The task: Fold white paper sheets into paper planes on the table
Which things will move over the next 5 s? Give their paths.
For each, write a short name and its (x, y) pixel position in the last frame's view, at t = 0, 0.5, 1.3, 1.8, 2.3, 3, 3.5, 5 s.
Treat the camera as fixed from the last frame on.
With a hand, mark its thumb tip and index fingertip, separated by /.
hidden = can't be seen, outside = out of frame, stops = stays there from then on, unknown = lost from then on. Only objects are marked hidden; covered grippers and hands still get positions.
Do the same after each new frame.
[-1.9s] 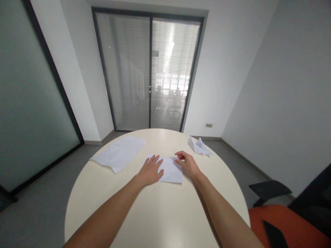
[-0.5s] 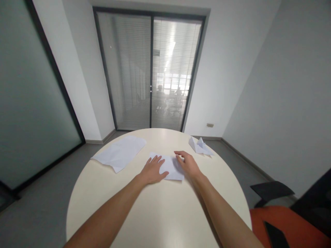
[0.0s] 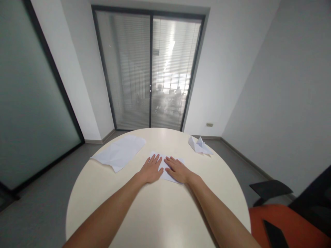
white folded paper sheet: (165, 166) (163, 164) (165, 162) (165, 162) (164, 160) (163, 159) (163, 159) (162, 156)
left hand: (164, 169)/(161, 158) (154, 163)/(154, 156) (162, 166)/(161, 158) (161, 165)/(161, 157) (161, 166)/(165, 161) (162, 168)/(164, 165) (164, 172)/(164, 167) (158, 161)/(158, 164)
right hand: (166, 169)/(164, 160) (165, 169)/(166, 159) (168, 169)/(170, 157) (169, 176)/(169, 159) (169, 176)/(168, 161) (169, 180)/(168, 161) (170, 177)/(169, 162) (173, 159)/(175, 165)

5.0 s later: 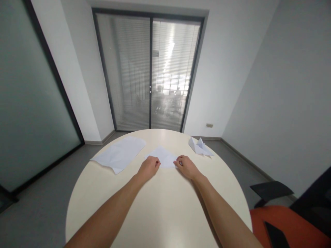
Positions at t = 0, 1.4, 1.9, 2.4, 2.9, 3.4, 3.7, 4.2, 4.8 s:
white folded paper sheet: (163, 158) (164, 161) stops
left hand: (159, 163)/(159, 166) (165, 173)/(170, 172) (168, 180)/(172, 171) (170, 180)/(173, 168) (168, 192)/(171, 170) (168, 173)/(167, 172) (163, 165)/(164, 164) (161, 167)/(163, 158) (165, 171)/(166, 165)
right hand: (175, 161)/(176, 166) (173, 167)/(171, 159) (173, 167)/(172, 159) (173, 167)/(170, 161) (175, 166)/(172, 161) (176, 167)/(172, 165) (175, 167)/(172, 167) (172, 169)/(173, 169) (167, 173)/(166, 164)

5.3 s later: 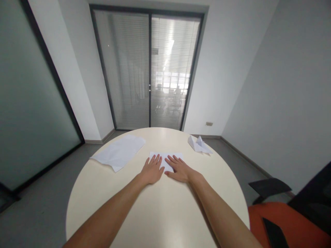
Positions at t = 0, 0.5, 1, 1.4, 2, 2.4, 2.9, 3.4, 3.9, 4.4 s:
white folded paper sheet: (165, 161) (165, 161) (168, 160) (168, 160) (167, 168) (168, 162) stops
left hand: (164, 168)/(163, 159) (158, 162)/(156, 155) (163, 165)/(163, 159) (164, 165)/(165, 162) (166, 165)/(165, 163) (168, 171)/(168, 164) (167, 172)/(168, 165) (167, 168)/(168, 167) (164, 163)/(162, 166) (161, 162)/(162, 162)
right hand: (165, 173)/(165, 159) (167, 172)/(168, 158) (172, 166)/(170, 158) (171, 167)/(170, 160) (173, 168)/(168, 165) (172, 166)/(171, 162) (172, 173)/(170, 163) (174, 170)/(172, 164) (177, 166)/(178, 170) (180, 163)/(179, 166)

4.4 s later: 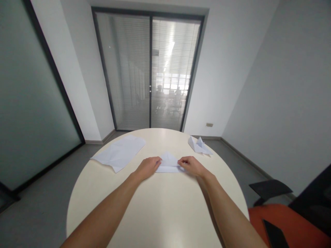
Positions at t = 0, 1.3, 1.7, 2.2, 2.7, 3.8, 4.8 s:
left hand: (161, 162)/(162, 163) (153, 162)/(159, 158) (149, 160)/(155, 158) (169, 170)/(171, 162) (168, 172)/(170, 162) (165, 168)/(161, 159) (168, 170)/(171, 162)
right hand: (179, 163)/(179, 167) (182, 161)/(176, 158) (183, 163)/(176, 161) (182, 163)/(174, 161) (166, 163)/(162, 156) (168, 166)/(172, 156) (170, 164)/(172, 155)

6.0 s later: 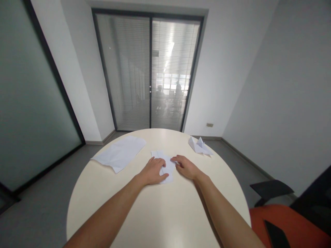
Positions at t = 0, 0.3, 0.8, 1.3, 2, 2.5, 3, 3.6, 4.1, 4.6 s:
white folded paper sheet: (167, 166) (166, 166) (168, 161) (169, 159) (169, 158) (169, 155) (169, 161) (167, 164) (167, 164) (169, 166)
left hand: (167, 175)/(166, 168) (165, 174)/(168, 167) (166, 174)/(167, 169) (161, 167)/(166, 166) (158, 160)/(159, 161) (157, 157)/(158, 155) (157, 157)/(157, 153) (156, 164)/(157, 161) (159, 166)/(165, 164) (163, 169)/(166, 169)
right hand: (178, 166)/(171, 160) (180, 166)/(172, 162) (178, 166)/(175, 164) (179, 164)/(175, 162) (180, 159)/(179, 159) (182, 156)/(181, 152) (182, 156)/(183, 147) (178, 160)/(175, 156) (169, 169)/(166, 160) (175, 164)/(173, 157)

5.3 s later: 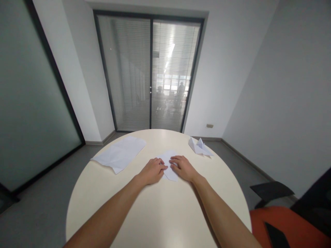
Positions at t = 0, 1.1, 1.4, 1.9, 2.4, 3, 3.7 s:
white folded paper sheet: (169, 165) (162, 161) stops
left hand: (163, 170)/(168, 169) (164, 168)/(164, 164) (163, 168)/(164, 164) (162, 167)/(163, 164) (163, 168)/(165, 166) (167, 172)/(171, 170) (168, 173)/(171, 170)

